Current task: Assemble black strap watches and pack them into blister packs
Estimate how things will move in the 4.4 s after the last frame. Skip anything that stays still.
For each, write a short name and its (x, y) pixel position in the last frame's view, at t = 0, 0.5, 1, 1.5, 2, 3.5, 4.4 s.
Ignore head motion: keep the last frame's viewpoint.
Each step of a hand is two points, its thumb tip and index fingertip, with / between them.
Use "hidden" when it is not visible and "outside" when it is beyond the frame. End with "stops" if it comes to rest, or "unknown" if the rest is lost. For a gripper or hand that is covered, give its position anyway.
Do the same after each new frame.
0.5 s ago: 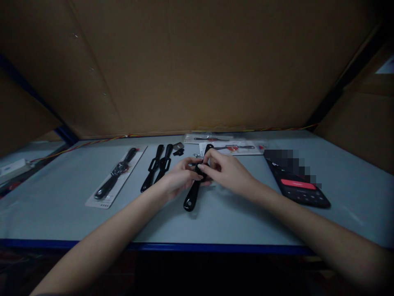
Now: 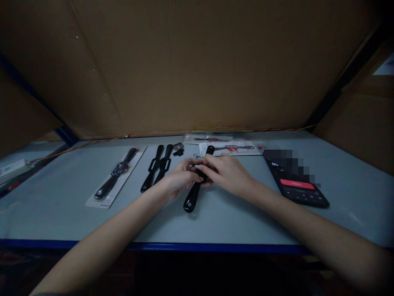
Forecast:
black two-handled watch-like tool: (199, 176) (199, 176) (191, 172) (186, 168) (185, 168) (193, 175) (198, 167)
clear plastic blister shell: (209, 138) (209, 138) (209, 138) (209, 138) (209, 137) (188, 181) (205, 157)
left hand: (203, 182)/(205, 162) (205, 182)/(204, 164) (199, 170)/(197, 160) (194, 166)/(191, 157) (192, 163)/(189, 156) (196, 160)/(206, 156) (190, 148)/(205, 152)
right hand: (200, 168)/(205, 170) (199, 163)/(205, 175) (221, 140)/(225, 147) (224, 146)/(221, 141) (223, 150)/(220, 136) (214, 187)/(198, 152) (208, 152)/(213, 141)

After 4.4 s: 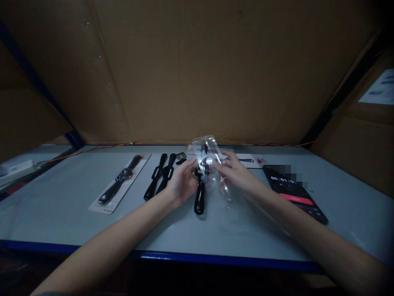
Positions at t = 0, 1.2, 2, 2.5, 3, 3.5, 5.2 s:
black two-handled watch-like tool: (202, 177) (204, 163) (200, 156) (187, 170) (187, 180) (187, 175) hidden
clear plastic blister shell: (211, 167) (204, 162) (200, 154) (187, 170) (187, 182) (186, 178) hidden
yellow and white backing card: (239, 160) (239, 160) (239, 160) (239, 160) (234, 161) (231, 146) (232, 198)
left hand: (196, 158)/(209, 163) (205, 172)/(203, 153) (210, 172)/(214, 163) (191, 167)/(192, 164) (193, 177)/(198, 171) (193, 167)/(196, 165) unknown
right hand: (212, 162)/(217, 153) (202, 186)/(199, 177) (219, 169)/(214, 168) (227, 161)/(225, 152) (235, 166)/(237, 153) (243, 146)/(248, 144) (221, 186)/(210, 183)

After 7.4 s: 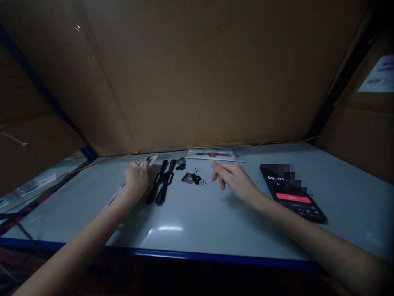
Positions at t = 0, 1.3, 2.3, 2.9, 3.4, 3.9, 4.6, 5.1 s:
black two-handled watch-like tool: (167, 178) (168, 175) (162, 173) (162, 173) (182, 185) (196, 193) (184, 180) (179, 175)
square metal blade plate: (188, 178) (188, 178) (187, 180) (181, 175) (186, 162) (196, 189) (185, 179) (180, 174)
left hand: (145, 170)/(145, 162) (178, 172)/(168, 173) (175, 161)/(177, 164) (174, 162)/(178, 164) (187, 161)/(200, 182) (199, 163)/(218, 185) (191, 175)/(200, 173) (185, 165)/(190, 167)
right hand: (213, 163)/(212, 181) (210, 167)/(213, 181) (188, 188)/(192, 177) (184, 178)/(183, 173) (191, 169)/(184, 155) (195, 183)/(187, 170) (206, 163)/(207, 158) (197, 186)/(199, 178)

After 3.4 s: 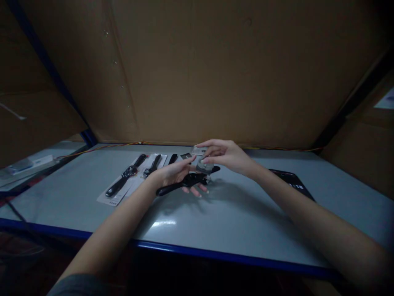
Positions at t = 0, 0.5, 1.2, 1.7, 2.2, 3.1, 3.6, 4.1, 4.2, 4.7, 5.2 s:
black two-handled watch-like tool: (193, 179) (207, 190) (193, 175) (187, 169) (191, 172) (199, 189) (200, 186) (200, 188) stops
square metal blade plate: (198, 156) (207, 185) (193, 174) (187, 169) (191, 172) hidden hidden hidden hidden hidden hidden
small black cap plate: hidden hidden hidden (209, 176) (209, 173) (200, 184) (201, 183) (200, 185) stops
small silver thumbscrew: (213, 178) (213, 178) (213, 178) (213, 178) (213, 178) (213, 178) (213, 178) (215, 175) (215, 174) (203, 180) (197, 182)
left hand: (197, 156)/(208, 178) (211, 159)/(228, 184) (200, 170)/(207, 170) (193, 160)/(197, 163) (196, 160)/(205, 167) (205, 163)/(219, 187) (200, 192)/(215, 184) (197, 193)/(214, 188) stops
right hand: (203, 164)/(196, 149) (206, 179)/(199, 165) (216, 160)/(217, 155) (203, 183)/(204, 175) (211, 173)/(212, 173) (201, 186)/(202, 182) (220, 169)/(218, 166) (215, 176)/(215, 176) (215, 174)/(216, 175) (205, 183)/(202, 182) (202, 183)/(197, 187)

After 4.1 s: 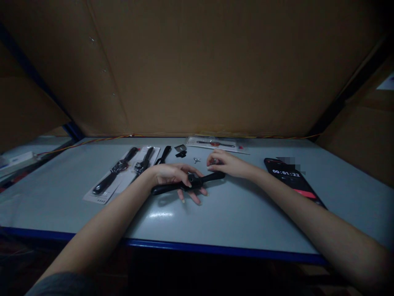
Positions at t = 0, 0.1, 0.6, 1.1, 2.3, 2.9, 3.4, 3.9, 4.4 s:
small silver thumbscrew: (209, 167) (209, 166) (196, 173) (190, 176) (190, 176) (191, 172) (192, 172) stops
left hand: (190, 186)/(209, 180) (190, 188)/(209, 180) (191, 186)/(208, 181) (191, 186)/(208, 180) (195, 186)/(210, 182) (193, 183)/(209, 176) (193, 182)/(206, 179) (196, 184)/(210, 178) (195, 179)/(209, 171)
right hand: (210, 168)/(210, 168) (210, 166)/(211, 166) (199, 176)/(195, 175) (196, 176)/(190, 180) (194, 177)/(192, 179) (197, 175)/(192, 177) (200, 177)/(192, 175) (196, 173)/(198, 176) (198, 174)/(192, 172)

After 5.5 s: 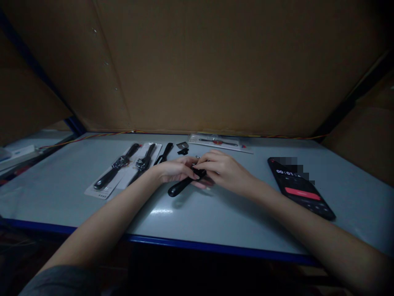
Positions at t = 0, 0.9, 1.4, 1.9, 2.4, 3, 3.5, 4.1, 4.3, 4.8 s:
right hand: (204, 170)/(195, 174) (201, 169)/(196, 169) (201, 165)/(199, 165) (201, 167)/(205, 168) (203, 168)/(202, 164) (205, 166)/(197, 166) (206, 170)/(202, 177) (202, 169)/(206, 174) stops

